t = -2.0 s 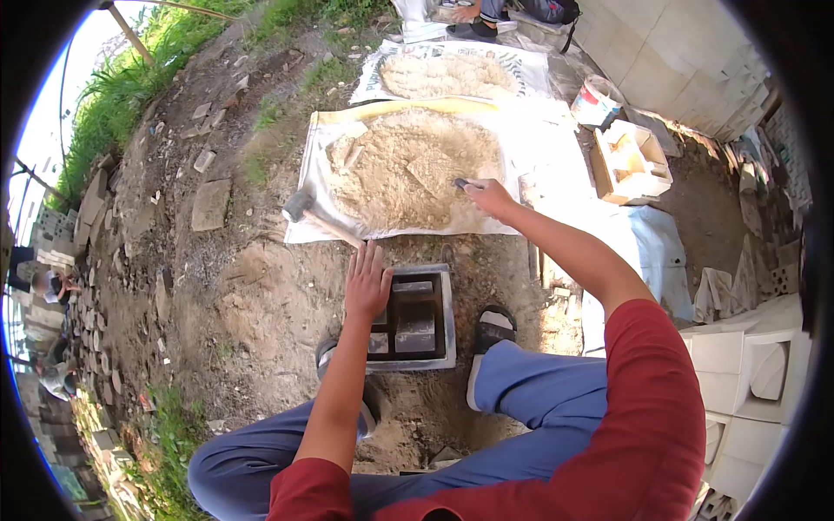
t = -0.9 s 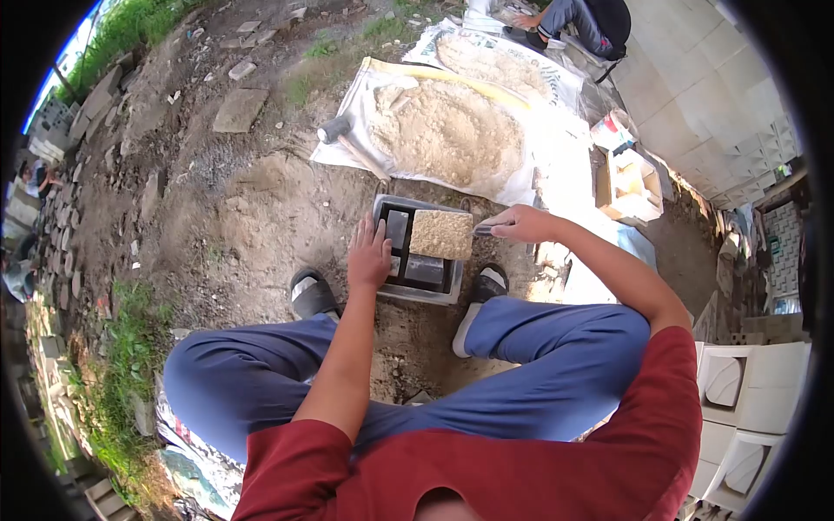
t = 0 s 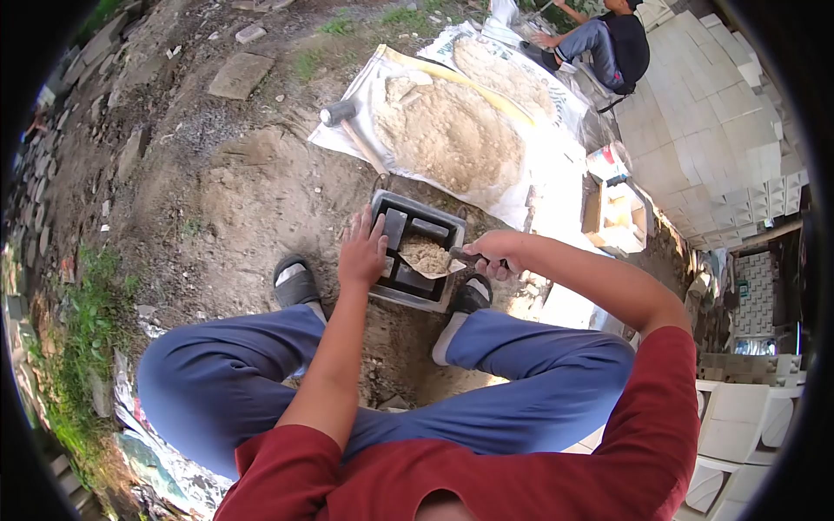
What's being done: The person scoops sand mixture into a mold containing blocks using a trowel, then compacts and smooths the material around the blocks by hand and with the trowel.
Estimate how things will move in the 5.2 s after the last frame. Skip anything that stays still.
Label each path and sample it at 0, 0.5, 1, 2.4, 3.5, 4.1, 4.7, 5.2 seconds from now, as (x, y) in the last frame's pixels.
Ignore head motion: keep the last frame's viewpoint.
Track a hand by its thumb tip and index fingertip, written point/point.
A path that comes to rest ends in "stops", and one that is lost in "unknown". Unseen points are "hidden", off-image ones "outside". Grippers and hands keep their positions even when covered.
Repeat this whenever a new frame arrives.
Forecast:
square metal trowel with dark handle: (443, 258) (453, 252) (506, 213) (497, 157) (454, 136) (473, 148) (463, 139) (472, 143)
left hand: (385, 238)/(380, 215) (387, 241)/(382, 215) (430, 262)/(415, 248) (428, 202)/(419, 194) stops
right hand: (466, 248)/(470, 259) (482, 240)/(485, 250) (538, 216)/(537, 225) (495, 165)/(495, 171) (462, 146)/(465, 152) (473, 157)/(474, 166) (468, 151)/(464, 152) (476, 153)/(475, 154)

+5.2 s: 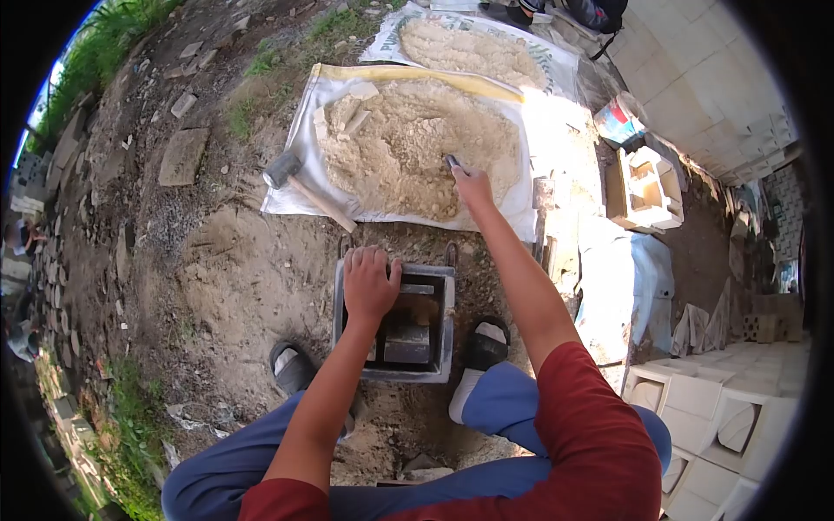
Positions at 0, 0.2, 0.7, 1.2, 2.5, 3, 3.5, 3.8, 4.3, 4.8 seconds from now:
square metal trowel with dark handle: (446, 155) (446, 153) (448, 155) (438, 155) (433, 357) (418, 359) (397, 363) (413, 340) (433, 326) (443, 337)
left hand: (396, 261)/(384, 259) (396, 261)/(383, 259) (397, 262)/(383, 260) (392, 259)/(377, 253) (357, 352)/(350, 318) (360, 356)/(347, 316) (368, 358)/(360, 321) (374, 350)/(356, 319) (370, 360)/(351, 325) (372, 375)/(372, 349)
right hand: (452, 167)/(453, 166) (454, 166)/(456, 164) (461, 169)/(462, 165) (460, 171)/(458, 166) (477, 356)/(462, 343) (448, 355)/(449, 347) (417, 347)/(446, 347) (429, 328)/(454, 326) (449, 312)/(475, 313) (452, 325)/(483, 321)

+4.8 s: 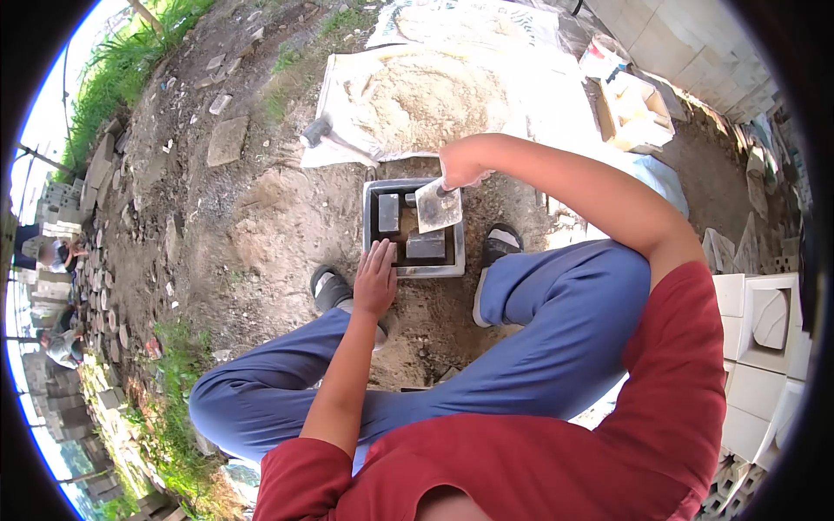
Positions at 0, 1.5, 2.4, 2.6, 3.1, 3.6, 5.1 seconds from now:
square metal trowel with dark handle: (440, 201) (458, 159) (478, 156) (480, 155) (483, 158) (480, 144) (423, 86)
left hand: (395, 267)/(393, 241) (421, 227)/(404, 237) (437, 224)/(425, 222) (443, 230)/(437, 228) (443, 231)/(444, 220) (434, 213)/(435, 203) (404, 179)/(399, 176)
right hand: (445, 189)/(470, 186) (471, 151)/(486, 154) (494, 152)/(494, 151) (497, 153)/(501, 154) (500, 156)/(500, 154) (498, 146)/(507, 153) (440, 91)/(436, 96)

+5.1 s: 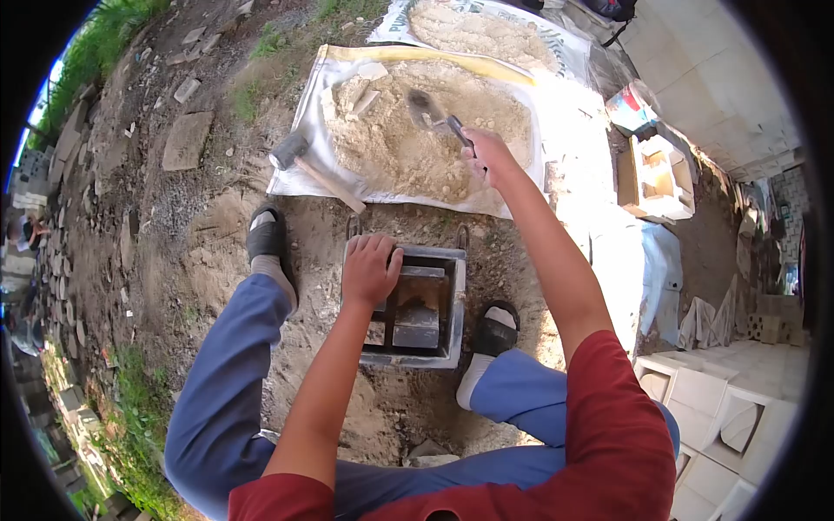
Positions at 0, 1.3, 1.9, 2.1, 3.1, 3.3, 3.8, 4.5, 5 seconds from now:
square metal trowel with dark handle: (440, 119) (439, 143) (451, 140) (451, 140) (459, 161) (447, 211) (399, 310) (384, 310) (387, 312)
left hand: (400, 251)/(394, 244) (398, 252)/(392, 243) (398, 252)/(392, 244) (397, 251)/(393, 245) (358, 249)/(370, 230) (299, 276)/(323, 245) (317, 283)/(333, 250) (338, 283)/(352, 252) (340, 287)/(356, 253)
right hand: (462, 131)/(455, 135) (450, 149)/(455, 156) (467, 152)/(470, 150) (467, 151)/(471, 150) (497, 180)/(491, 171) (501, 231)/(490, 216) (446, 314)/(432, 296) (410, 308)/(423, 302) (409, 310)/(430, 302)

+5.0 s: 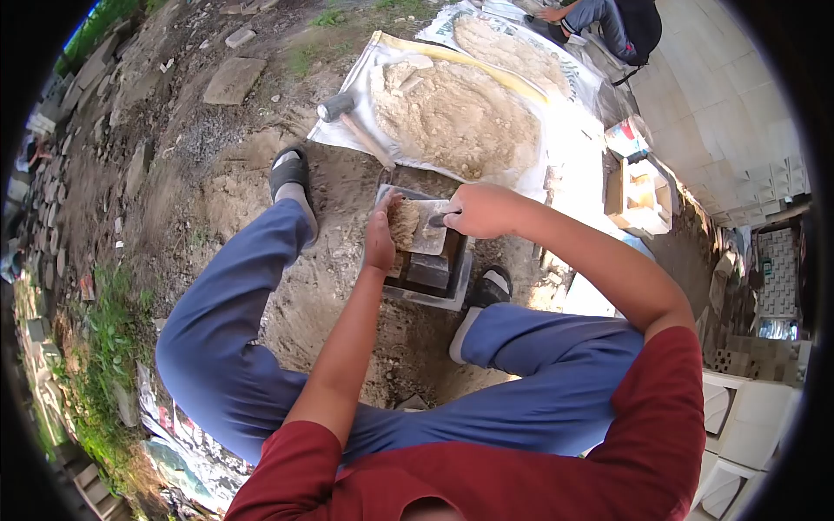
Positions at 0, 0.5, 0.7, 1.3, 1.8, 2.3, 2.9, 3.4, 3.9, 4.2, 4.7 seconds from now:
square metal trowel with dark handle: (427, 224) (430, 224) (430, 223) (435, 205) (457, 188) (469, 187) (506, 159) (490, 121) (501, 150) (491, 154) (478, 146)
left hand: (380, 209)/(395, 189) (378, 210)/(392, 191) (378, 211)/(391, 192) (386, 224)/(383, 201) (405, 238)/(397, 204) (408, 265)/(404, 230) (438, 191)/(433, 175) (439, 188)/(431, 186) (439, 188)/(427, 193) stops
right hand: (449, 222)/(462, 224) (447, 222)/(461, 224) (448, 222)/(462, 224) (452, 206)/(464, 207) (479, 190)/(489, 192) (488, 189)/(499, 194) (518, 168)/(521, 180) (496, 132)/(495, 139) (512, 157)/(514, 165) (501, 160)/(501, 168) (485, 156)/(484, 157)

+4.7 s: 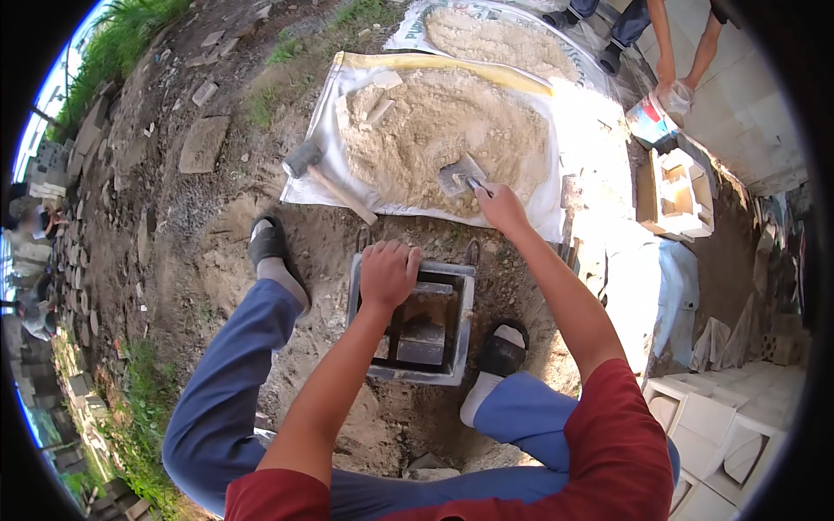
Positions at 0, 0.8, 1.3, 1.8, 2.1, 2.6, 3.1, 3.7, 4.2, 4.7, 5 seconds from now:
square metal trowel with dark handle: (468, 178) (470, 123) (454, 154) (471, 167) (449, 151) (473, 155) (481, 178) (456, 163) (456, 149) (464, 152) (456, 146)
right hand: (477, 191)/(478, 189) (478, 163)/(480, 146) (471, 162)/(480, 170) (485, 179)/(489, 181) (458, 159)/(461, 161) (491, 165)/(495, 169) (491, 183)/(494, 186) (466, 171)/(468, 170) (470, 168)/(473, 162) stops

